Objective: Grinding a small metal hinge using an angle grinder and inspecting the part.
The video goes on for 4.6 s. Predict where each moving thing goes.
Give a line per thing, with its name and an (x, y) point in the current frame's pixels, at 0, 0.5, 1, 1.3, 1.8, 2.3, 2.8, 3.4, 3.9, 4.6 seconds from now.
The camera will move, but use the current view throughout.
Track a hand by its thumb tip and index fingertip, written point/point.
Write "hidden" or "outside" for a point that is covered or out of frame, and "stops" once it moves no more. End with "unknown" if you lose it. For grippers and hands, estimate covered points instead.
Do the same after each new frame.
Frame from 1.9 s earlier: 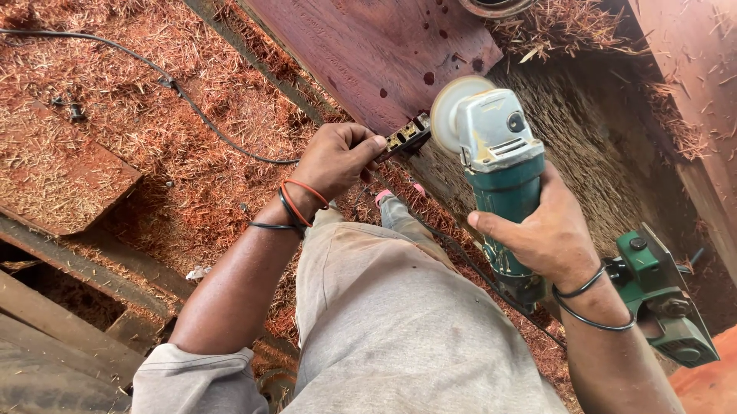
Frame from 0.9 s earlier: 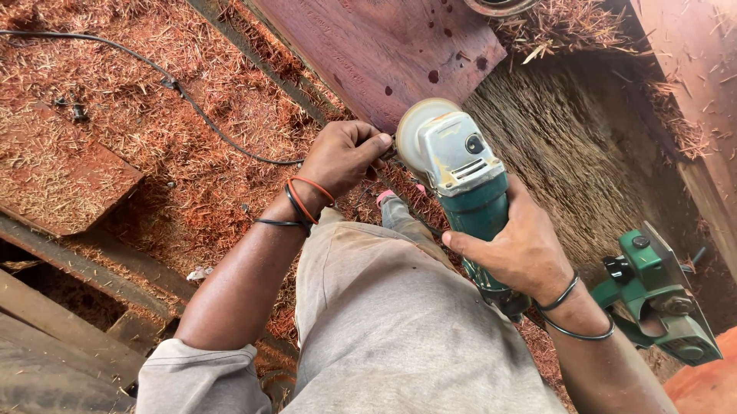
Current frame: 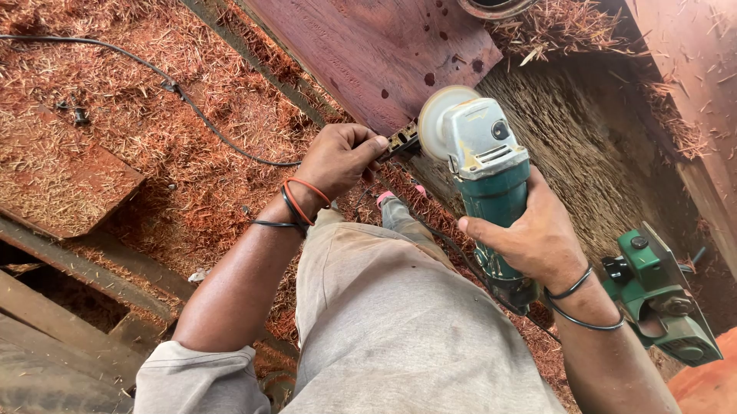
teal angle grinder: (492, 191) (508, 185) (501, 187) (499, 186) (488, 195) (478, 199) (497, 191) (499, 188) (473, 202) (474, 203)
right hand: (463, 225)/(493, 173) (479, 219)/(506, 168) (472, 219)/(498, 165) (470, 218)/(497, 167) (460, 228)/(491, 179) (454, 232)/(490, 177) (468, 222)/(495, 176) (470, 222)/(502, 175) (449, 236)/(485, 181) (450, 237)/(485, 182)

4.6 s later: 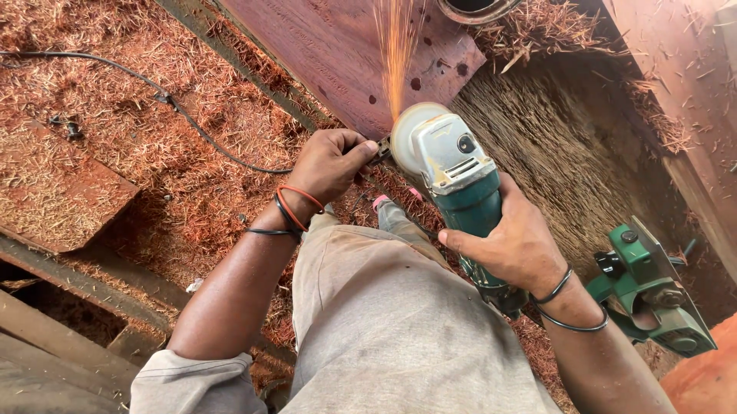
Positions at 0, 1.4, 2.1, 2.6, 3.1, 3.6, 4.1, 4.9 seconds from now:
teal angle grinder: (466, 202) (489, 187) (483, 189) (479, 192) (490, 185) (488, 186) (463, 200) (485, 185)
right hand: (443, 237)/(477, 181) (462, 219)/(487, 167) (457, 224)/(485, 178) (451, 226)/(481, 170) (461, 217)/(488, 170) (462, 219)/(490, 173) (440, 236)/(477, 176) (459, 218)/(484, 169)

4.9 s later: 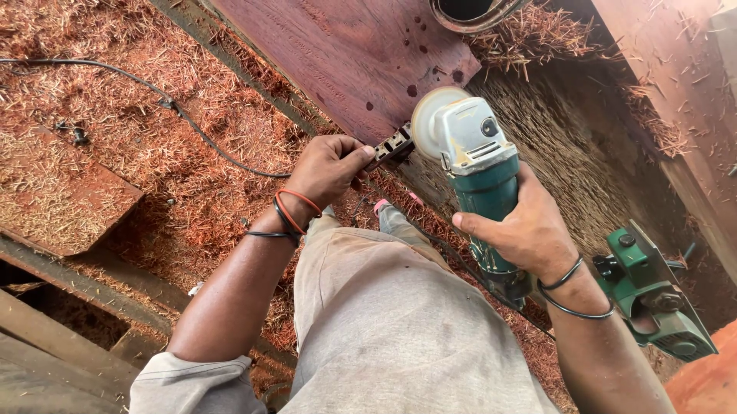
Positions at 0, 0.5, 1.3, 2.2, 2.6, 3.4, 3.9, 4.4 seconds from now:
teal angle grinder: (484, 187) (483, 187) (456, 203) (479, 190) (536, 181) (553, 193) (543, 200) (539, 202)
small slotted metal hinge: (391, 145) (391, 144) (379, 150) (391, 145) (389, 148) (378, 158) (392, 177) (428, 204)
left hand: (372, 149)/(370, 165) (373, 149)/(369, 166) (374, 147)/(371, 163) (372, 149)/(369, 165) (368, 170)/(370, 179) (387, 179)/(386, 154) (383, 177)/(385, 158) (413, 208)/(422, 196)
right hand: (458, 220)/(482, 172) (458, 221)/(483, 173) (436, 238)/(468, 181) (453, 222)/(479, 172) (508, 204)/(534, 168) (521, 201)/(551, 182) (512, 209)/(547, 191) (509, 212)/(546, 193)

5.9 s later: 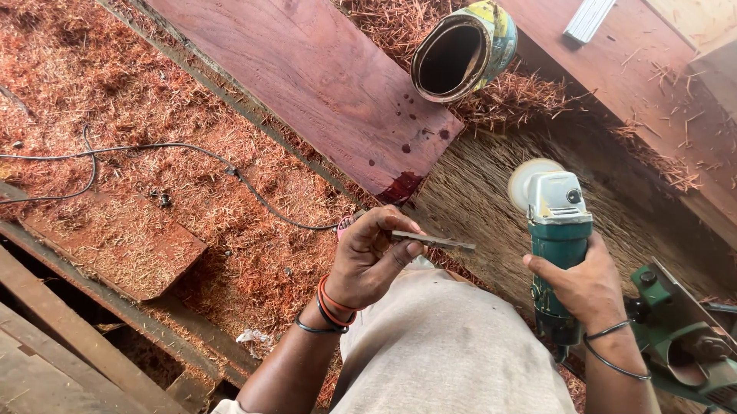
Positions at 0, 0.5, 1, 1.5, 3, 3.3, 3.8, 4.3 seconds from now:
teal angle grinder: (558, 247) (557, 246) (612, 215) (620, 212) (551, 214) (540, 219) (523, 222) (532, 214)
small slotted metal hinge: (433, 240) (430, 234) (428, 223) (504, 258) (380, 256) (375, 245) (389, 240) (412, 249)
left hand: (418, 247)/(416, 235) (414, 240)/(410, 225) (430, 216)/(436, 197) (526, 283)/(518, 268) (376, 235)/(403, 229) (371, 225)/(393, 219) (374, 223)/(384, 219) (384, 246)/(386, 237)
right hand: (526, 259)/(563, 236) (524, 259)/(563, 233) (604, 215)/(598, 197) (625, 211)/(588, 200) (522, 223)/(566, 208) (521, 232)/(548, 208) (494, 242)/(526, 213) (430, 281)/(441, 250)

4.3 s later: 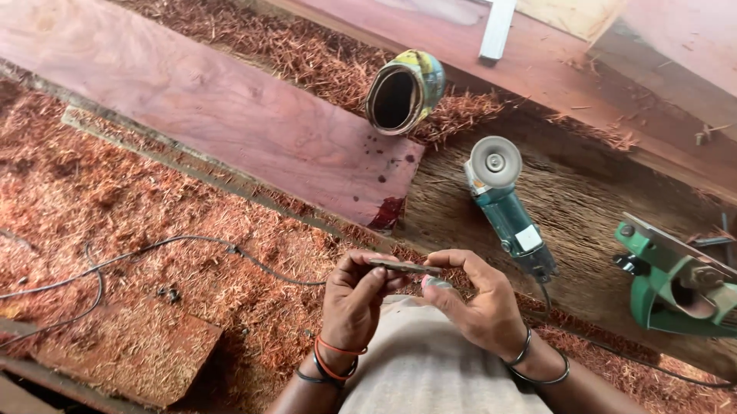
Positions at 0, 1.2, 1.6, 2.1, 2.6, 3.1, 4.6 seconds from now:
small slotted metal hinge: (404, 267) (413, 307) (418, 309) (414, 309) (414, 312) (404, 317) (398, 321)
left hand: (379, 269)/(378, 261) (389, 327)/(384, 311) (387, 328)/(380, 303) (384, 329)/(372, 318) (385, 332)/(380, 303) (391, 331)/(393, 315) (400, 330)/(402, 308)
right hand: (427, 292)/(430, 261) (442, 311)/(437, 294) (440, 312)/(437, 298) (442, 312)/(438, 297) (437, 315)/(434, 301) (429, 319)/(429, 308) (426, 324)/(423, 309)

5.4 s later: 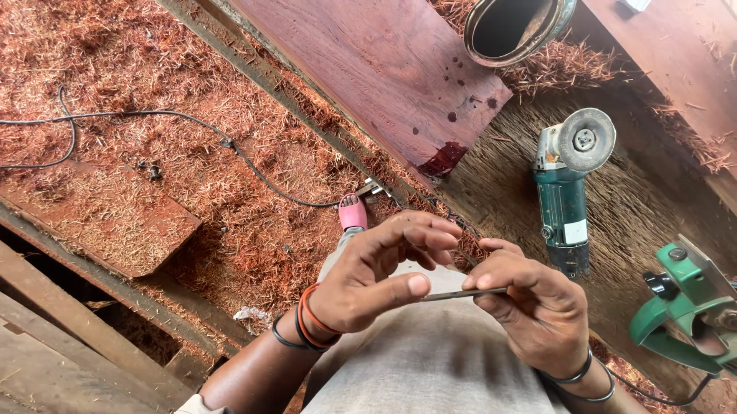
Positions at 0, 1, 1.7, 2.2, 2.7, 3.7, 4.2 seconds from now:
small slotted metal hinge: (461, 294) (461, 297) (453, 254) (451, 270) (450, 276) (453, 285) (454, 292)
left hand: (425, 282)/(448, 242) (429, 294)/(454, 250) (425, 230)/(429, 226) (439, 239)/(446, 246) (441, 248)/(450, 252) (449, 257)/(452, 260) (451, 263)/(453, 265)
right hand: (478, 300)/(486, 286) (480, 305)/(484, 288) (457, 308)/(479, 273) (461, 305)/(472, 219) (455, 304)/(463, 222) (462, 302)/(463, 231) (473, 293)/(465, 242)

